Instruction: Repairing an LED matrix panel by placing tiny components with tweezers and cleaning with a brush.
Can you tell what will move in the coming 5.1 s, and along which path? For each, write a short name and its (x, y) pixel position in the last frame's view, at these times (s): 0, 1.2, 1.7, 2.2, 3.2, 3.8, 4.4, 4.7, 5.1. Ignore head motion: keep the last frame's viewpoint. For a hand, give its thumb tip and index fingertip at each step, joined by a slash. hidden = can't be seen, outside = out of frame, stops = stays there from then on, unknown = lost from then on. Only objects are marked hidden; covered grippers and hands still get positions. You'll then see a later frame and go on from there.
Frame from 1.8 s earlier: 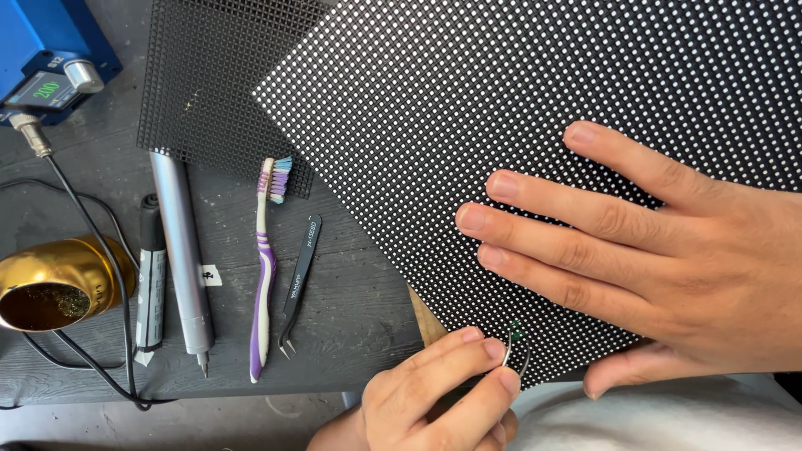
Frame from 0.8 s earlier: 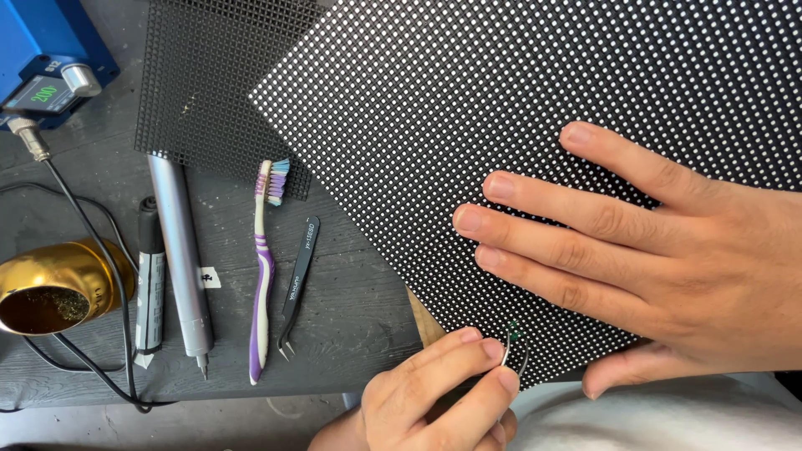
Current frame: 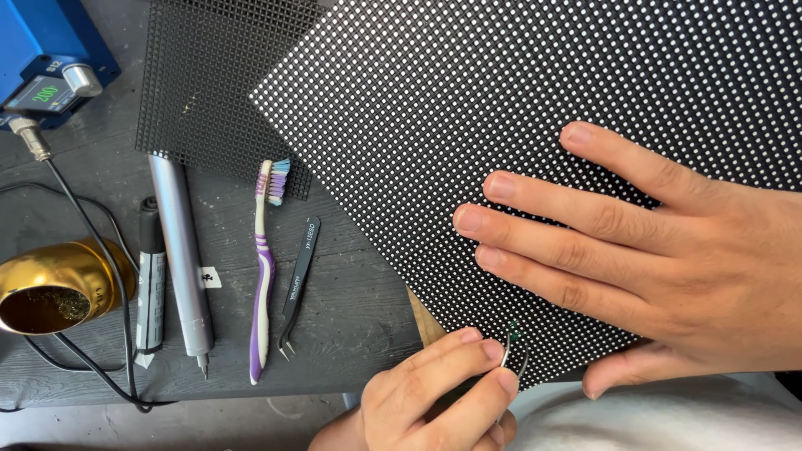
silver curved-tip tweezers: (496, 386) (499, 386) (497, 387) (495, 387) (495, 389) (494, 389) (489, 394) (473, 409) (467, 415)
left hand: (503, 403)/(505, 376) (505, 402)/(507, 375) (500, 403)/(502, 376) (500, 403)/(502, 376) (497, 405)/(499, 377) (498, 409)/(500, 378) (492, 420)/(493, 387) (485, 421)/(467, 433) (488, 421)/(456, 442)

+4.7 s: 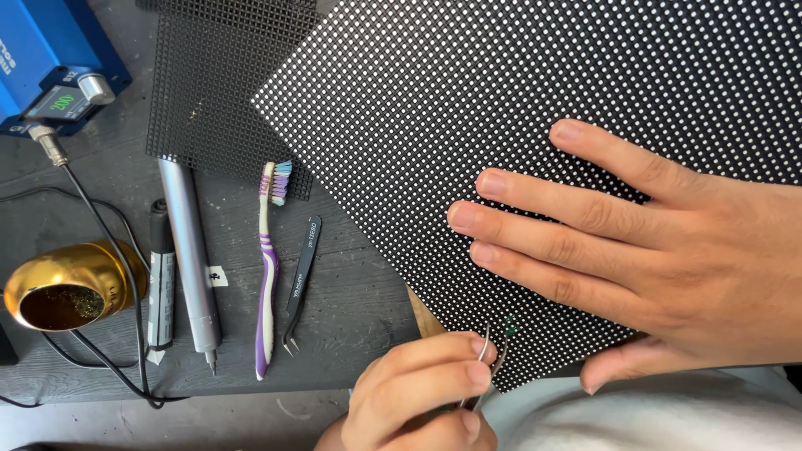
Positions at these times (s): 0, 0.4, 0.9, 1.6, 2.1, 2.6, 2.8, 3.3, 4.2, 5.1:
silver curved-tip tweezers: (471, 393) (463, 395) (461, 383) stops
left hand: (483, 405)/(465, 416) (483, 400)/(452, 421) (494, 380)/(433, 384) (493, 361)/(454, 389) stops
right hand: (579, 398)/(472, 239) (583, 401)/(480, 241) (586, 391)/(486, 233) stops

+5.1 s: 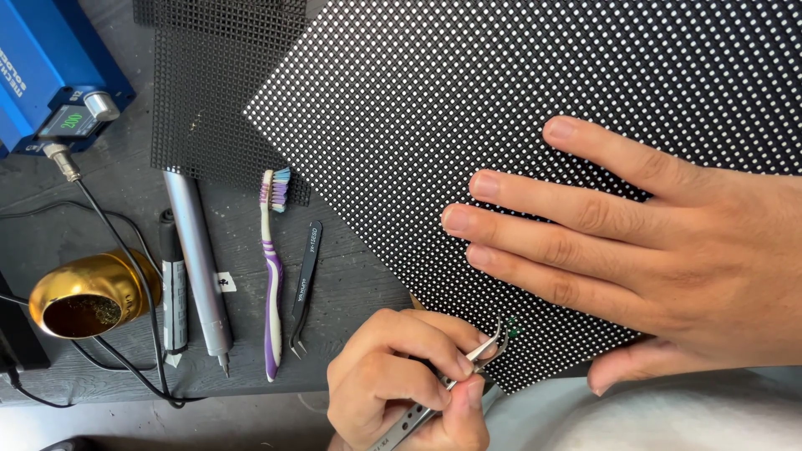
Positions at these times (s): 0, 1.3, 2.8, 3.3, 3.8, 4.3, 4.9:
silver curved-tip tweezers: (445, 388) (443, 389) (441, 390) (446, 392) (449, 391) (450, 392) (448, 408)
left hand: (475, 370)/(443, 397) (474, 374)/(442, 396) (468, 375)/(437, 397) (477, 379)/(441, 395) (486, 377)/(450, 398) (483, 382)/(455, 402) (500, 450)/(464, 424)

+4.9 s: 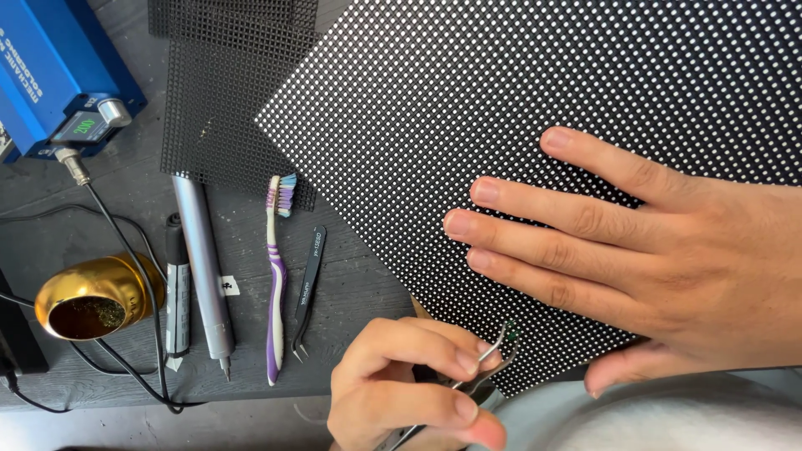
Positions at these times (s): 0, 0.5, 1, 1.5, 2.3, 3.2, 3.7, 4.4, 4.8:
silver curved-tip tweezers: (451, 396) (460, 393) (471, 391) (479, 387) stops
left hand: (501, 436)/(467, 410) (476, 384)/(462, 402) (489, 382)/(468, 418) (501, 375)/(485, 401) (495, 374)/(486, 404) (507, 376)/(485, 403) (511, 385)/(485, 403) (509, 384)/(484, 402) (506, 377)/(484, 404)

